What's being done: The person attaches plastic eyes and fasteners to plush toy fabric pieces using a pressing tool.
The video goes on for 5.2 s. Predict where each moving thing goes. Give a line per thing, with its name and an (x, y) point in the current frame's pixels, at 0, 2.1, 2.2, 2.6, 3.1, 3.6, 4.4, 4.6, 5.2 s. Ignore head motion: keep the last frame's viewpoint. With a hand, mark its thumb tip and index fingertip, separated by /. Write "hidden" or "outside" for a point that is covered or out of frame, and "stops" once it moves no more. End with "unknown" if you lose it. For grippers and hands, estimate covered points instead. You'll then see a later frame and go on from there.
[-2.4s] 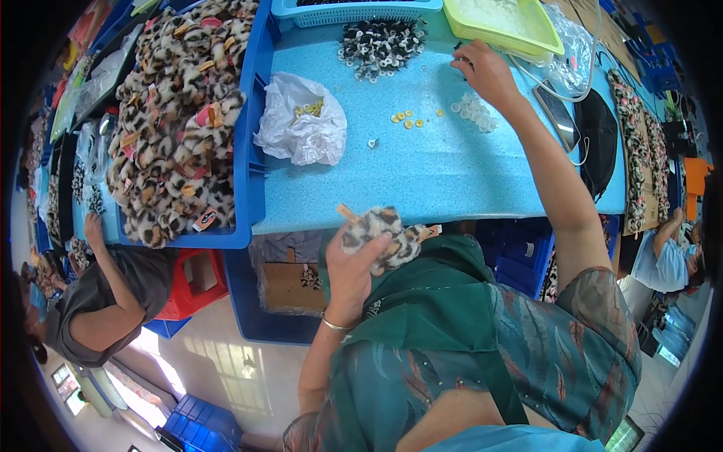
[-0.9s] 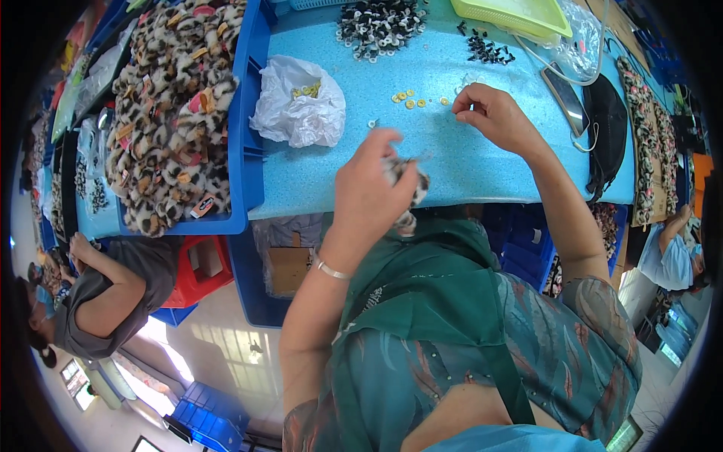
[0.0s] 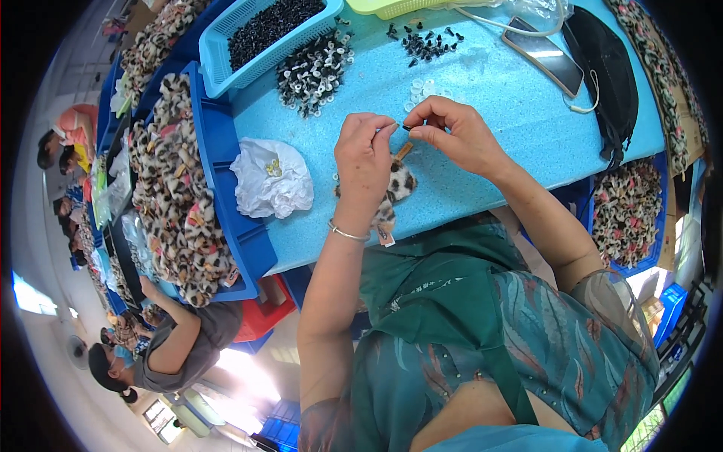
leopard-print plush fabric piece: (386, 194) (361, 225) (360, 231) (363, 243) (362, 252) (377, 254) (397, 274) (404, 277) (394, 269)
black plastic toy eye: (406, 128) hidden hidden hidden hidden hidden hidden hidden (387, 288)
black plastic toy eye with pale rim: (338, 174) (338, 174) (338, 174) (353, 171) (373, 168) (394, 165) (368, 191) stops
left hand: (391, 129)/(391, 124) (350, 215)/(339, 203) (348, 220)/(338, 208) (354, 235)/(343, 223) (350, 242)/(340, 229) (362, 251)/(348, 232) (402, 286)/(391, 259) (409, 286)/(405, 264) (371, 267)/(376, 252)
right hand: (416, 134)/(412, 125) (330, 120)/(331, 117) (329, 128)/(331, 124) (348, 168)/(345, 162) (359, 162)/(347, 158) (376, 175)/(371, 169) (394, 251)/(398, 248) (395, 259)/(401, 259) (384, 230)/(386, 230)

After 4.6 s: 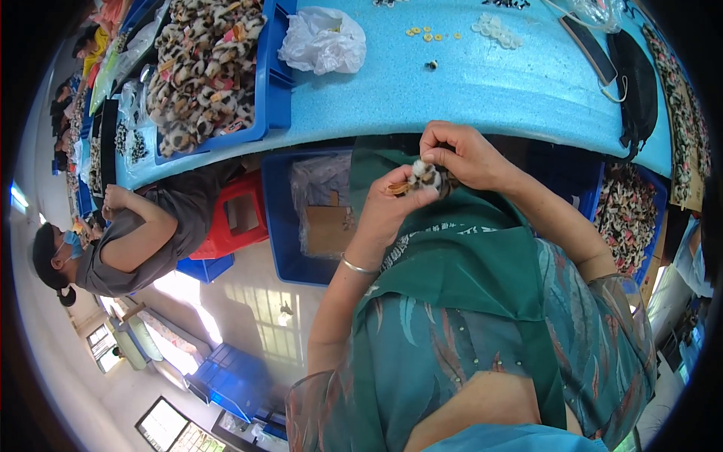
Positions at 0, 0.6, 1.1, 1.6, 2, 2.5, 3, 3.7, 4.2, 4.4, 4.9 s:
leopard-print plush fabric piece: (429, 179) (423, 164) (423, 156) (420, 153) (429, 157) (444, 190) (444, 190) (441, 201) (451, 192) (442, 195) (455, 178)
black plastic toy eye with pale rim: (430, 66) (430, 66) (433, 74) (426, 152) hidden hidden hidden hidden hidden hidden hidden
left hand: (432, 191)/(431, 169) (402, 151)/(409, 141) (415, 151)/(410, 136) (415, 154)/(406, 137) (421, 170)/(414, 152) (434, 195)/(439, 185) (434, 202)/(452, 188) (437, 207)/(442, 195) (441, 198)/(440, 184) (430, 195)/(429, 173) (442, 180)/(451, 160)
right hand: (427, 155)/(431, 157) (421, 124)/(423, 126) (441, 77)/(435, 68) (438, 157)/(432, 147) (442, 159)/(425, 142) (460, 184)/(453, 176) (465, 195)/(462, 183) (466, 209)/(460, 200) (461, 185)/(463, 179) (458, 190)/(451, 177) (487, 110)/(484, 104)

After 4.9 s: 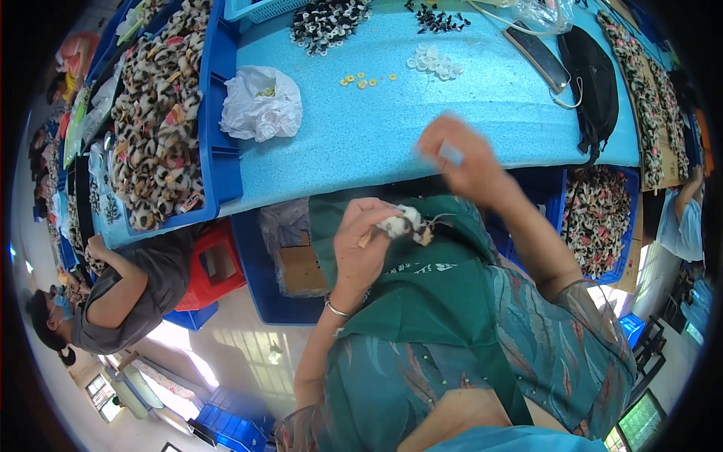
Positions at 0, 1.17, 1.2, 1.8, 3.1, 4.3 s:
leopard-print plush fabric piece: (404, 225) (393, 231) (392, 232) (390, 222) (385, 239) (374, 269)
black plastic toy eye with pale rim: hidden hidden hidden hidden (391, 245) (375, 267)
left hand: (392, 227)/(397, 210) (377, 237)/(395, 224) (379, 237)/(396, 224) (380, 223)/(378, 211) (371, 246)/(365, 232) (356, 276)/(359, 263)
right hand: (429, 153)/(425, 148) (387, 204)/(378, 205) (386, 204)/(378, 205) (393, 226)/(382, 205) (372, 213)/(374, 214) (373, 240)/(369, 230)

